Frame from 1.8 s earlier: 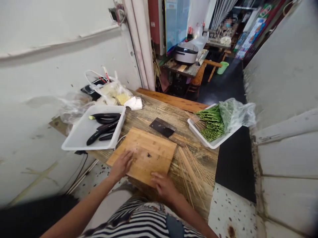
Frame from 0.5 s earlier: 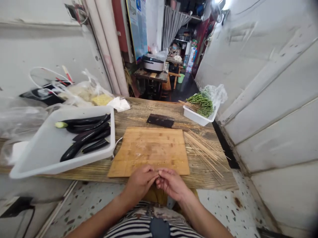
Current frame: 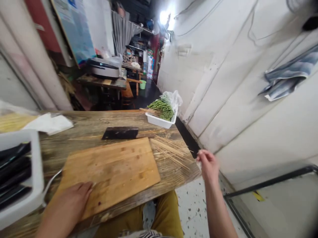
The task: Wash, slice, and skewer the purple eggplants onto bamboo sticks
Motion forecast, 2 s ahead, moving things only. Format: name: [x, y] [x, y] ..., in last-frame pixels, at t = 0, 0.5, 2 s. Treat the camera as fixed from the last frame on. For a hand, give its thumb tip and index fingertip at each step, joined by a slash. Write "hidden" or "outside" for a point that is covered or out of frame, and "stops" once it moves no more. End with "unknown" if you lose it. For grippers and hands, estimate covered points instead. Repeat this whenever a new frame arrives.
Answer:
long purple eggplant: [12, 177] hidden [25, 149]
left hand: [89, 188]/[93, 188] [105, 178]/[105, 180] [40, 155]/[70, 138]
right hand: [198, 150]/[197, 151] [194, 148]/[190, 148] [137, 129]/[138, 128]

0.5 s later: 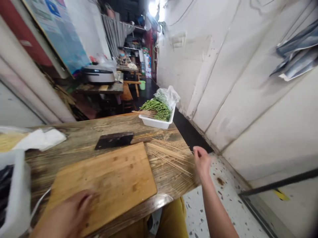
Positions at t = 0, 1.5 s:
left hand: [92, 197]/[95, 197] outside/[26, 164]
right hand: [194, 150]/[191, 149] [128, 136]/[129, 134]

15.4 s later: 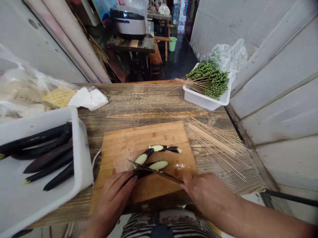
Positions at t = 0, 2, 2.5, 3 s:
cleaver: [155, 172] [148, 181] [142, 181] [137, 181]
long purple eggplant: [141, 173] [147, 180] [144, 180] [142, 180]
left hand: [130, 187]/[137, 178] [136, 197]/[146, 189] unknown
right hand: [188, 184]/[188, 185] [198, 198]/[196, 205] unknown

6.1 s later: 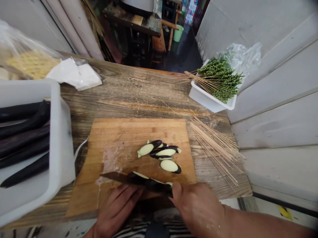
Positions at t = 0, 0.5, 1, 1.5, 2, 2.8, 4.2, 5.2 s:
cleaver: [135, 183] [145, 191] [152, 192] [139, 166] [190, 152] [189, 162] hidden [96, 116]
long purple eggplant: [138, 180] [141, 180] [145, 181] [159, 155] [162, 156] [158, 146] [162, 144] [162, 144]
right hand: [178, 195]/[182, 200] [191, 207]/[193, 216] [198, 204]/[201, 215] [168, 180]/[173, 177] [206, 169]/[208, 164] [207, 173]/[211, 166] unknown

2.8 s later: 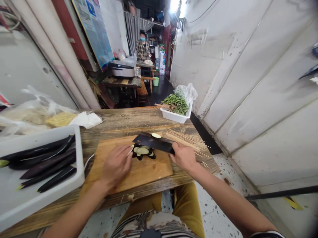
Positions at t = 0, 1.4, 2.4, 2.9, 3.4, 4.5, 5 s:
cleaver: [153, 143] hidden [101, 137] stops
bamboo skewer: hidden hidden hidden [188, 146] [158, 179] [155, 175] [154, 175]
left hand: [134, 156]/[136, 147] [110, 195]/[114, 196] [139, 155]/[140, 148] [140, 150]/[139, 147] [138, 151]/[140, 149] [141, 151]/[143, 149] [143, 152]/[143, 150]

